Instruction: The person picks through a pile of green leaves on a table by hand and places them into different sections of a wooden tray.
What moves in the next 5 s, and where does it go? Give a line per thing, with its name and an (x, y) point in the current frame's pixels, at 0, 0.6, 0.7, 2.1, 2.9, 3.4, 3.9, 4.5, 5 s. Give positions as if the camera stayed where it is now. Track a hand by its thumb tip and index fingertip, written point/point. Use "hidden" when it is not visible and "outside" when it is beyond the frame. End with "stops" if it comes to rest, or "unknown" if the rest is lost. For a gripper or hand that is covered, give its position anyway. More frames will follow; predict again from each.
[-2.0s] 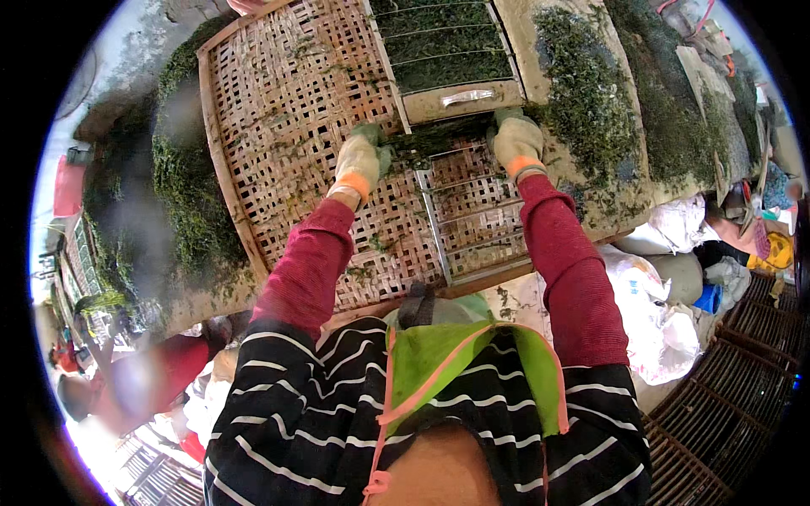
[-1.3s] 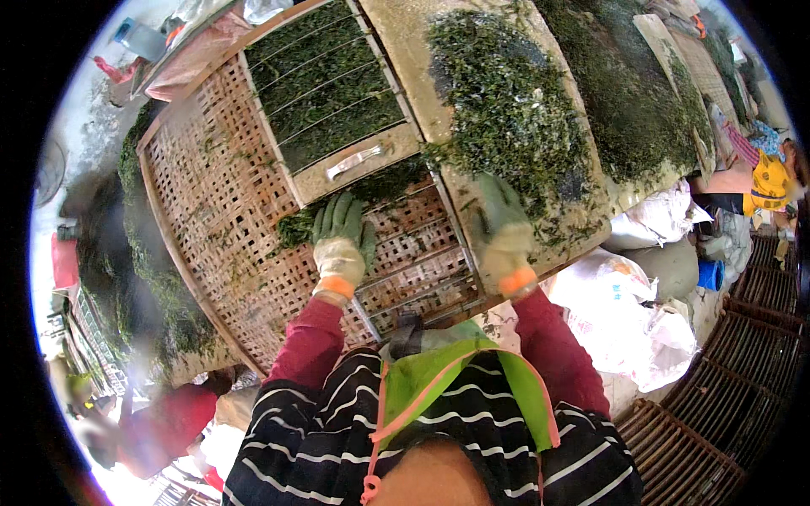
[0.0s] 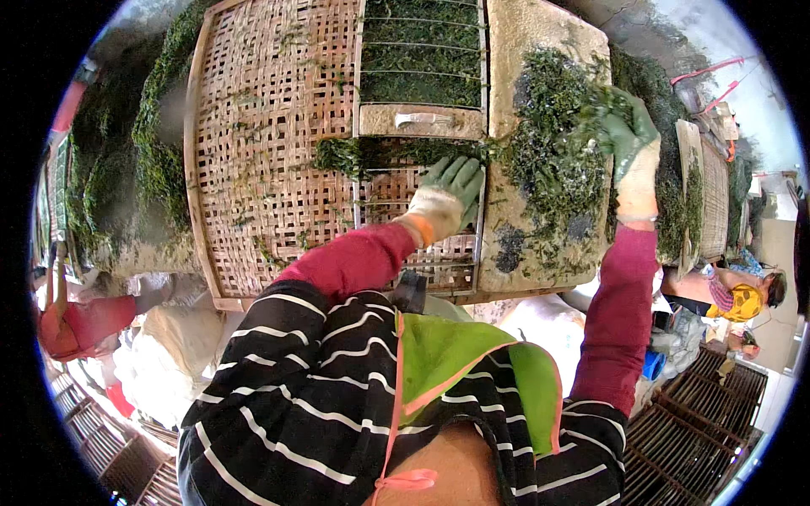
long bundle of green leaves: (395, 154) (395, 158) (393, 159) (397, 153) (409, 154) (412, 157) (411, 154) (418, 161) (423, 159)
small handful of green leaves: (600, 116) (490, 148) (487, 149) (478, 154) hidden hidden hidden hidden hidden
small handful of green leaves: hidden hidden hidden (575, 90) (445, 154) hidden hidden hidden hidden
left hand: (474, 207)/(479, 172) (450, 201)/(466, 168) (451, 194)/(466, 164) (469, 221)/(480, 186) (389, 184)/(397, 159) (391, 189)/(395, 157) (392, 184)/(398, 148) (344, 172)/(347, 132) (358, 159)/(374, 125)
right hand: (606, 113)/(612, 87) (489, 154)/(497, 117) (487, 154)/(495, 115) (578, 103)/(586, 66) (456, 177)/(445, 153) (448, 182)/(439, 157) (429, 181)/(419, 151) (380, 191)/(364, 164) (381, 199)/(382, 196)

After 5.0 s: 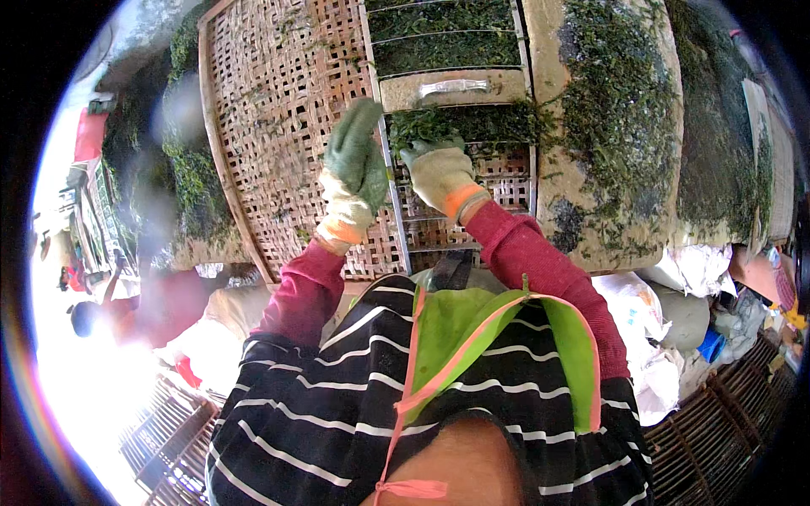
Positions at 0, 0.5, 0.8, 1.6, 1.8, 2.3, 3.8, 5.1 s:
long bundle of green leaves: (462, 125) (457, 126) (463, 125) (447, 130) (444, 122) (464, 129) (455, 125) (455, 128)
left hand: (379, 143)/(387, 105) (388, 137)/(370, 103) (392, 125)/(364, 96) (504, 163)/(505, 128) (499, 165)/(501, 135) (468, 169)/(467, 131) (419, 154)/(416, 119) (383, 228)/(360, 211)
right hand: (422, 173)/(423, 170) (446, 148)/(436, 120) (429, 163)/(416, 132) (503, 125)/(490, 109) (453, 133)/(425, 108) (581, 157)/(579, 145) (503, 155)/(496, 118) (442, 146)/(431, 140)

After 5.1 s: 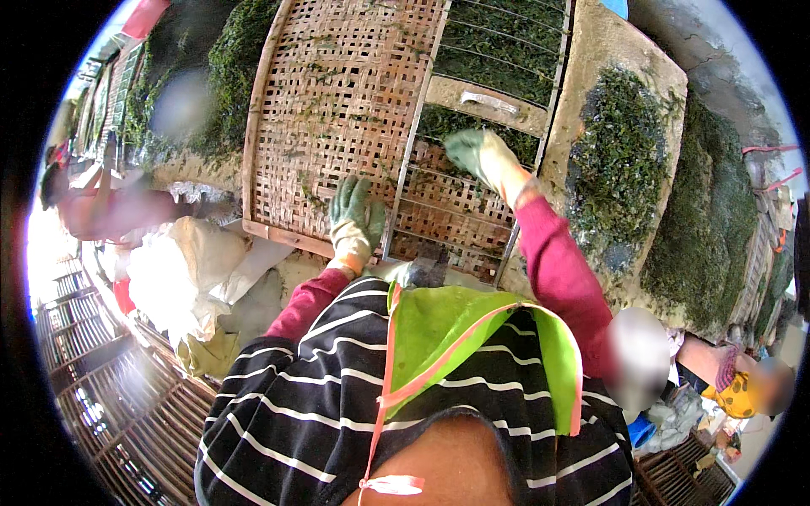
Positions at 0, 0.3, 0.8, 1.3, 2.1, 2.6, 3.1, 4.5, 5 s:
wooden press block with metal handle: (487, 105) (487, 105) (487, 105) (487, 105) (487, 105) (487, 105) (491, 103) (472, 134) (472, 134)
left hand: (377, 203)/(364, 179) (376, 186)/(364, 166) (429, 123)/(409, 90) (427, 120)/(409, 90) (428, 169)/(411, 135) (435, 152)/(431, 124) (427, 155)/(392, 118) (443, 191)/(450, 155) (445, 185)/(447, 154)
right hand: (458, 150)/(449, 142) (452, 120)/(442, 111) (471, 201)/(460, 177) (527, 152)/(520, 133) (494, 136)/(484, 124) (497, 158)/(488, 142) (481, 106)/(475, 92) (462, 191)/(465, 160) (489, 125)/(489, 106)

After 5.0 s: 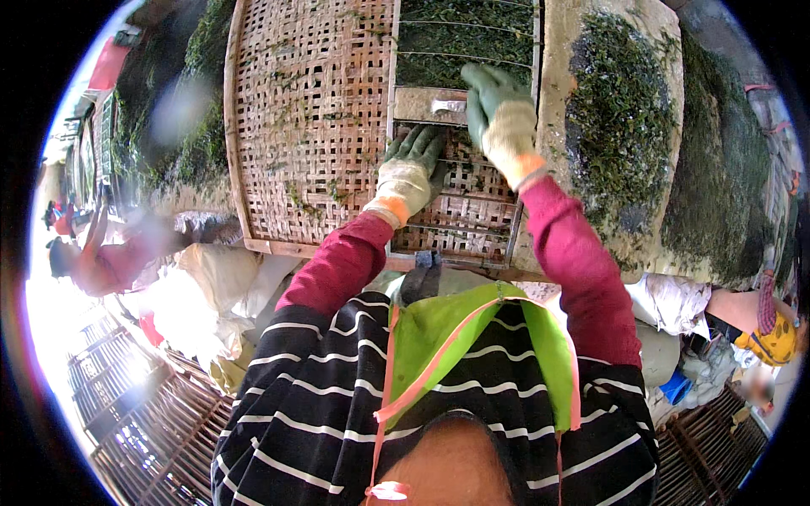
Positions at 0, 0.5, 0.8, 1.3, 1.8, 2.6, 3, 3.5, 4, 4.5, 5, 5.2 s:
large clump of chopped green leaves: hidden hidden hidden hidden hidden (700, 222) (693, 210) (699, 216) (760, 202) (625, 58) (632, 88) (636, 91)
left hand: (440, 167)/(437, 135) (427, 126)/(439, 83) (421, 126)/(438, 91) (421, 118)/(439, 86) (417, 119)/(434, 83) (709, 204)/(706, 164) (703, 196)/(695, 166) (715, 209)/(709, 175) (791, 201)/(786, 173) (620, 67)/(582, 43) (661, 84)/(651, 51) (657, 96)/(650, 59)
right hand: (472, 96)/(468, 76) (453, 80)/(460, 52) (453, 88)/(460, 62) (458, 79)/(467, 55) (454, 83)/(468, 55) (697, 237)/(708, 240) (711, 207)/(708, 203) (715, 214)/(710, 201) (769, 182)/(760, 157) (642, 82)/(646, 78) (641, 71)/(633, 59) (660, 49)/(659, 48)

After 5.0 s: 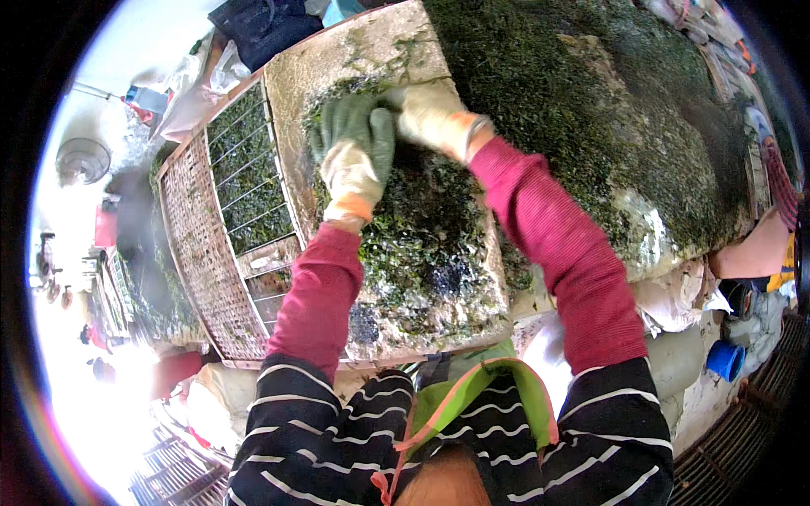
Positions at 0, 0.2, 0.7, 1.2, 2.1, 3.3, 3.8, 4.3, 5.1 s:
large clump of chopped green leaves: (386, 142) (383, 144) (387, 164) stops
left hand: (384, 121)/(356, 98) (403, 130)/(372, 101) (399, 127)/(374, 100) (414, 155)/(387, 112) (384, 160)/(364, 133) (396, 174)/(378, 135) (398, 169)/(381, 130) (420, 164)/(393, 131) (336, 382)/(324, 372)
right hand: (389, 113)/(388, 103) (432, 55)/(436, 51) (461, 197)/(453, 169) (411, 235)/(414, 214) (397, 131)/(398, 99) (605, 127)/(606, 123) (603, 169)/(605, 158) (622, 206)/(607, 191) (400, 339)/(392, 324)

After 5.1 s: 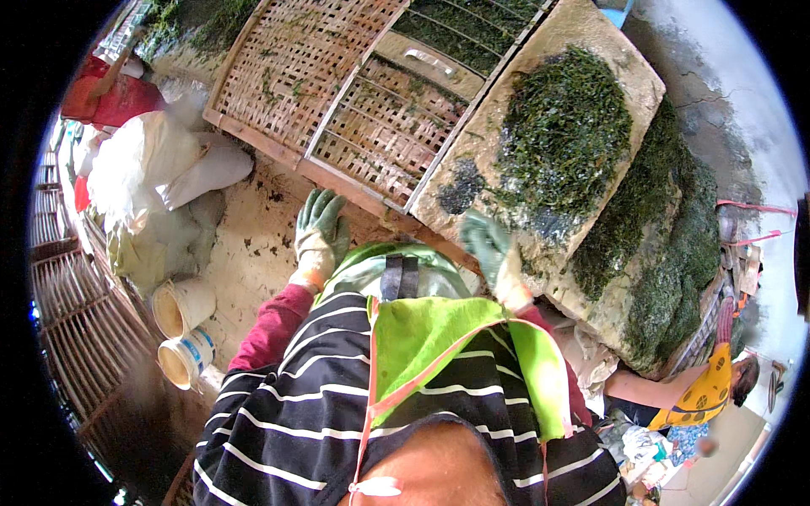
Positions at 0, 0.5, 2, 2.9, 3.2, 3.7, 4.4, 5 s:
bunch of leafy green strands: hidden hidden outside outside outside outside outside (249, 4)
left hand: (340, 222)/(340, 202) (336, 186)/(339, 168) (219, 98)/(220, 82) (222, 54)/(227, 34) (224, 50)/(229, 33) (266, 34)/(279, 26) outside (218, 26)/(219, 34)
right hand: (476, 230)/(472, 213) (519, 243)/(513, 237) (419, 52)/(443, 39) (239, 34)/(252, 4) outside outside outside outside

